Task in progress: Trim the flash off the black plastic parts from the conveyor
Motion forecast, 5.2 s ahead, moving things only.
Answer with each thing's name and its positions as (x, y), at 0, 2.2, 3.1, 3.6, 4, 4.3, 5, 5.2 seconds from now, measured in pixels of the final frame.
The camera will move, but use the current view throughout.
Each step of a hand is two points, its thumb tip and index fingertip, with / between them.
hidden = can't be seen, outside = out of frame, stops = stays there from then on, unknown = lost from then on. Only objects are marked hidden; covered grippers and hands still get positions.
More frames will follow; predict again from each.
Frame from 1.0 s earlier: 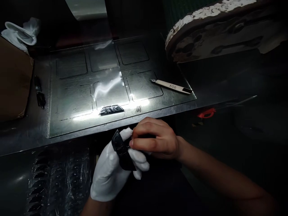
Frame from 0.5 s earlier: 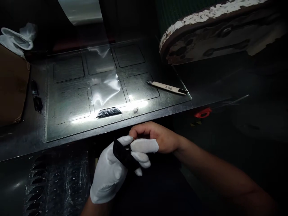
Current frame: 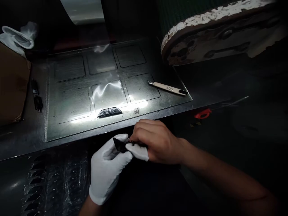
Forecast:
black plastic part: (122, 145) (117, 143) (111, 157) (112, 159) (108, 159) stops
beige utility knife: (168, 88) (157, 86) (126, 147) (123, 149) (121, 151) stops
left hand: (131, 153)/(124, 138) (119, 140)/(124, 128) (100, 165)/(117, 142) (102, 163)/(118, 143) (97, 163)/(114, 138) (93, 164)/(111, 144) (100, 164)/(115, 140) (99, 163)/(115, 142)
right hand: (130, 149)/(133, 145) (166, 87)/(156, 84) (138, 177)/(122, 149) (137, 162)/(127, 150) (128, 169)/(125, 149) (133, 169)/(124, 149) (134, 168)/(126, 151) (130, 164)/(123, 147)

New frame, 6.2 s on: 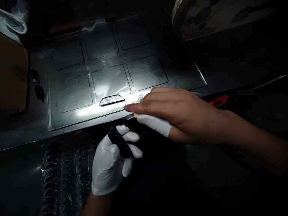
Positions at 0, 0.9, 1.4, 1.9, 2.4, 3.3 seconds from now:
black plastic part: (120, 142) (126, 141) (127, 144) (111, 138) (104, 136) (105, 136)
beige utility knife: (131, 116) (134, 123) (151, 101) (130, 119) (128, 131) (126, 133)
left hand: (113, 142)/(126, 127) (126, 141)/(133, 131) (126, 140)/(138, 141) (105, 141)/(114, 127) (103, 136)/(105, 125) (107, 136)/(103, 127)
right hand: (152, 118)/(126, 111) (144, 117)/(131, 118) (146, 123)/(147, 129) (151, 114)/(137, 117) (146, 125)/(145, 132) (142, 128)/(141, 135)

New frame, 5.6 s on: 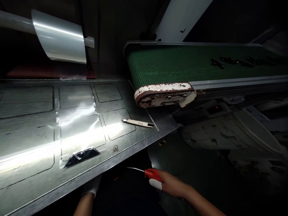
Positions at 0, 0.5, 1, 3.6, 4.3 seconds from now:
black plastic part: hidden hidden (108, 196) (81, 140) (81, 140)
beige utility knife: (138, 123) (138, 123) (138, 123) (119, 134) (86, 143)
red air blow gun: (153, 175) (181, 154) (164, 141) (172, 139) (172, 139)
right hand: (151, 182)/(149, 180) (177, 154)/(173, 149) (151, 140)/(151, 141) (125, 140)/(122, 138) (109, 139)/(97, 141)

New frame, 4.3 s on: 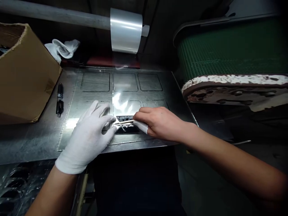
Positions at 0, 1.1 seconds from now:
black plastic part: (126, 129) (119, 145)
beige utility knife: (129, 122) (163, 115)
left hand: (119, 126)/(117, 123) (119, 137)/(125, 137)
right hand: (149, 124)/(138, 123) (183, 124)/(176, 114)

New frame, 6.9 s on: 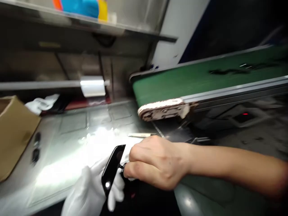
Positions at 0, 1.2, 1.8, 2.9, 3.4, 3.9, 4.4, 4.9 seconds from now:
black plastic part with sprue: (112, 168) (120, 186) (120, 184) (129, 183) (129, 185) (124, 195) stops
left hand: (89, 167)/(115, 198) (112, 181)/(130, 164) (112, 177)/(129, 164) (140, 192)/(134, 171) (138, 193)/(131, 169) (116, 209)/(132, 176) (112, 208)/(130, 177) (113, 206)/(137, 202)
right hand: (135, 170)/(128, 167) (134, 180)/(132, 182) (131, 179)/(131, 185) (132, 179)/(128, 186) (132, 178)/(129, 187) (135, 192)/(138, 197) (133, 189)/(136, 197) (132, 188)/(135, 196)

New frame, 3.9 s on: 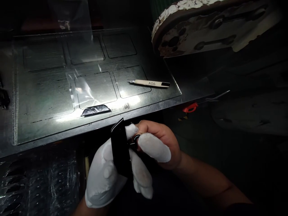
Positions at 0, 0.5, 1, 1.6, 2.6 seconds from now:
black plastic part with sprue: (121, 147) (119, 146) (118, 145) (130, 147) (112, 161)
left hand: (106, 164)/(134, 126) (102, 160)/(130, 127) (103, 159)/(139, 152) (136, 158)/(143, 139) unknown
right hand: (138, 146)/(141, 150) (134, 142)/(138, 149) (133, 140)/(136, 146) (133, 136)/(122, 131) (136, 158)/(128, 157)

